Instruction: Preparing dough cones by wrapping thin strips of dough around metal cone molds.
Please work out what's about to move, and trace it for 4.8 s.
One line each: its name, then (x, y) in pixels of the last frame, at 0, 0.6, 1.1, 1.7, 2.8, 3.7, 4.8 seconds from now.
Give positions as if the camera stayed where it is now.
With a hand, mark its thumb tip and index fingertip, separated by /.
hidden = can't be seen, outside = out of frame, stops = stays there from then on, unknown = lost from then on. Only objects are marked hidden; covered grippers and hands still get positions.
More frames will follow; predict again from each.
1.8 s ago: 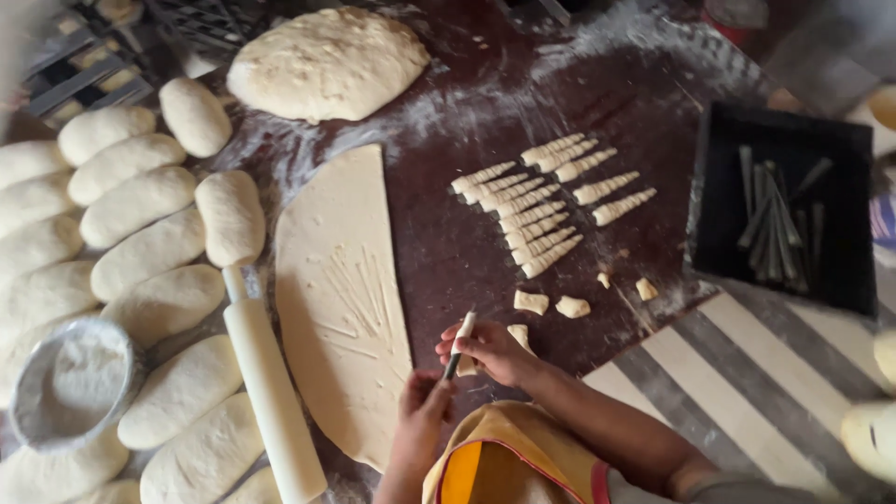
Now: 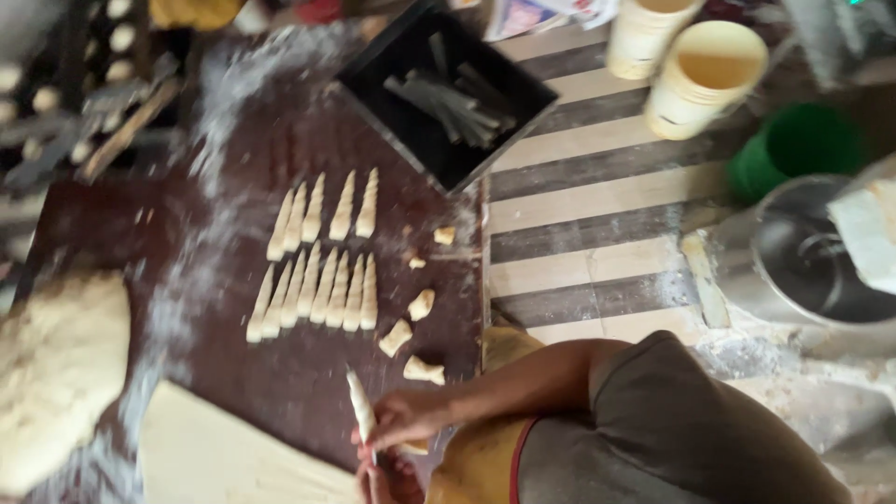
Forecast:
metal cone mold wrapped in dough: (363, 410) (365, 423) (363, 420) (356, 420) (361, 422) (363, 487) (362, 439)
oblong dough scrap: (395, 337) (395, 337) (395, 337) (395, 337) (395, 337) (380, 377) (395, 379)
left hand: (372, 482)/(379, 476) (375, 479)/(378, 473) (373, 478)/(377, 475) (373, 476)/(375, 474) (383, 477)/(378, 480) (393, 501)/outside (376, 468)/(360, 477)
right hand: (370, 452)/(363, 447) (373, 447)/(363, 441) (373, 446)/(364, 440) (373, 444)/(363, 444) (384, 460)/(380, 458) (386, 385)/(381, 383) (388, 384)/(374, 379)

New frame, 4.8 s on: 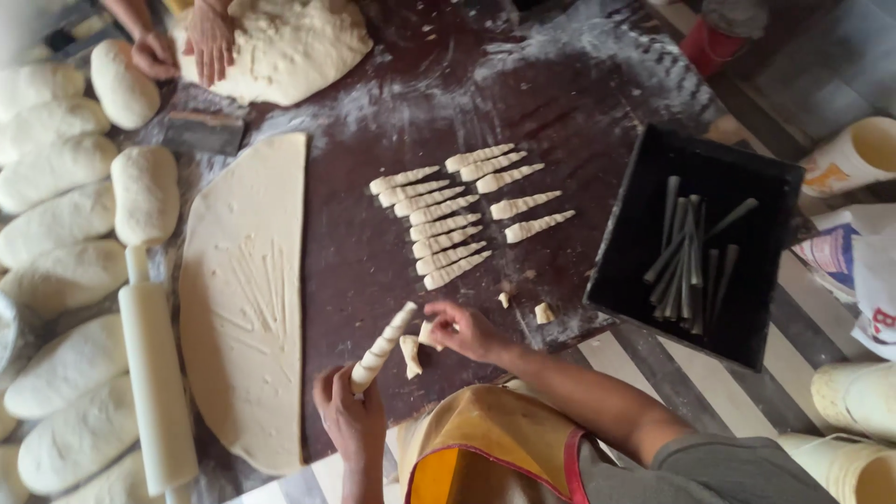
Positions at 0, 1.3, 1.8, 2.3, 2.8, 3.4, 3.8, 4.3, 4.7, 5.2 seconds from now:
metal cone mold wrapped in dough: (382, 349) (482, 335) (636, 418) (792, 487) (858, 471) outside outside outside outside outside
left hand: (366, 376)/(354, 367) (482, 361)/(473, 349) (618, 423)/(617, 403) (775, 481)/(781, 465) (843, 464)/(851, 448) outside outside outside outside outside
right hand: (431, 336)/(426, 319) (497, 375)/(490, 358) (643, 452)/(660, 414) (754, 500)/(735, 486) (814, 467)/(798, 449) (866, 439)/(846, 432) outside outside outside outside

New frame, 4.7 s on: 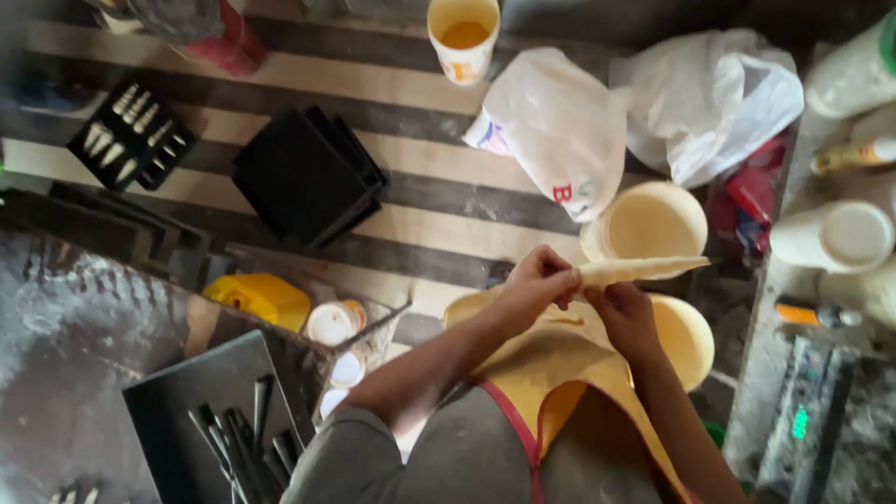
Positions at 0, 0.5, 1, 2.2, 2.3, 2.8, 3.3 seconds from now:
metal cone mold wrapped in dough: (637, 269) (624, 253) (610, 228) (554, 192) (557, 191) (557, 204) (500, 162)
left hand: (575, 275)/(566, 273) (561, 267)/(554, 266) (554, 254)/(544, 245) (498, 219)/(498, 221) (499, 217)/(500, 220) (551, 229)/(537, 198) (496, 186)/(493, 181)
right hand: (591, 295)/(589, 289) (581, 281)/(579, 268) (581, 258)/(573, 255) (531, 227)/(526, 205) (523, 227)/(517, 222) (526, 252)/(521, 239) (529, 260)/(522, 265)

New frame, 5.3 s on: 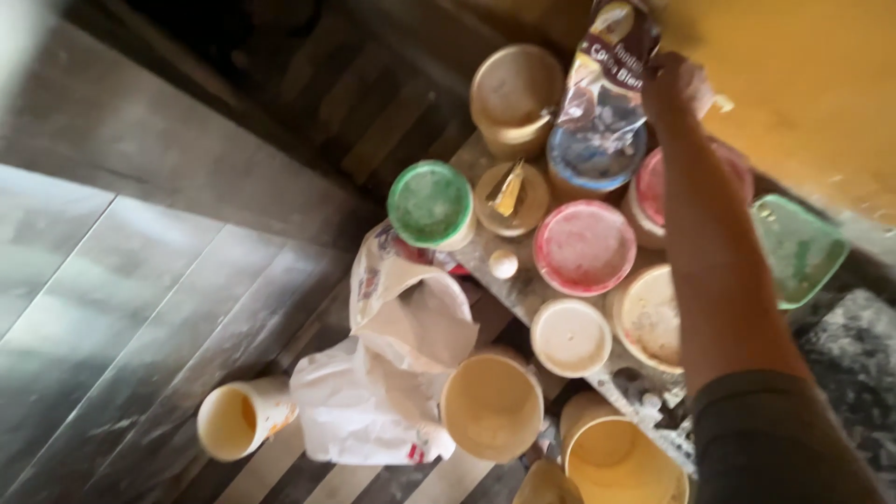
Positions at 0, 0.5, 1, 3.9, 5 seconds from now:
brown cocoa blend packet: (609, 73) (624, 93) (414, 201) hidden hidden
right hand: (644, 68)/(649, 63) (632, 64)/(637, 69) (404, 211)/(405, 203) outside outside

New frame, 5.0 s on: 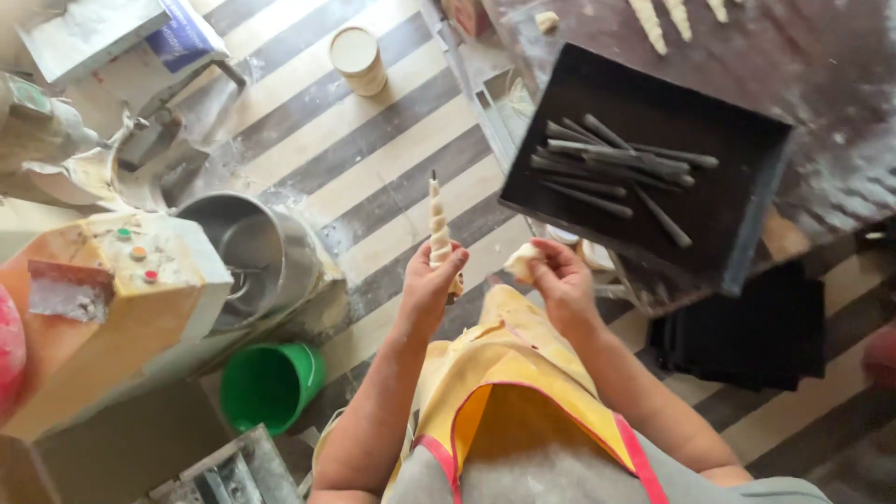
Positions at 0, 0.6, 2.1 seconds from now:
metal cone mold wrapped in dough: (438, 228) (318, 146) outside
rounded dough scrap: (522, 262) (463, 51) hidden
left hand: (463, 254)/(457, 251) (337, 160)/(329, 161) outside
right hand: (534, 263)/(533, 243) (466, 44)/(468, 39) outside

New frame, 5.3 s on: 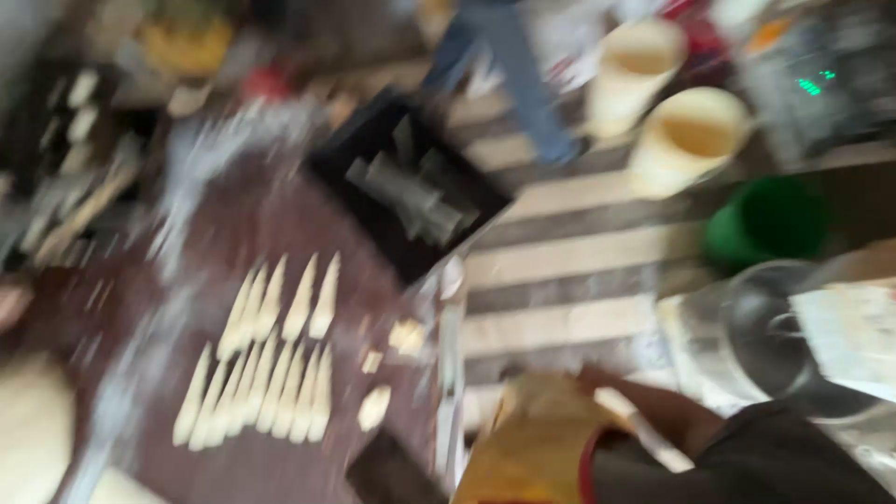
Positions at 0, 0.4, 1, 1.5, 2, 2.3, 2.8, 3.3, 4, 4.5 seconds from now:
dark rectangular dough scraper: hidden outside outside (81, 482) outside outside outside outside outside outside
right hand: (569, 358)/(583, 343) (560, 404)/(566, 407) (257, 465)/(234, 451) (196, 463)/(176, 448) outside outside outside outside outside (345, 440)/(343, 433)

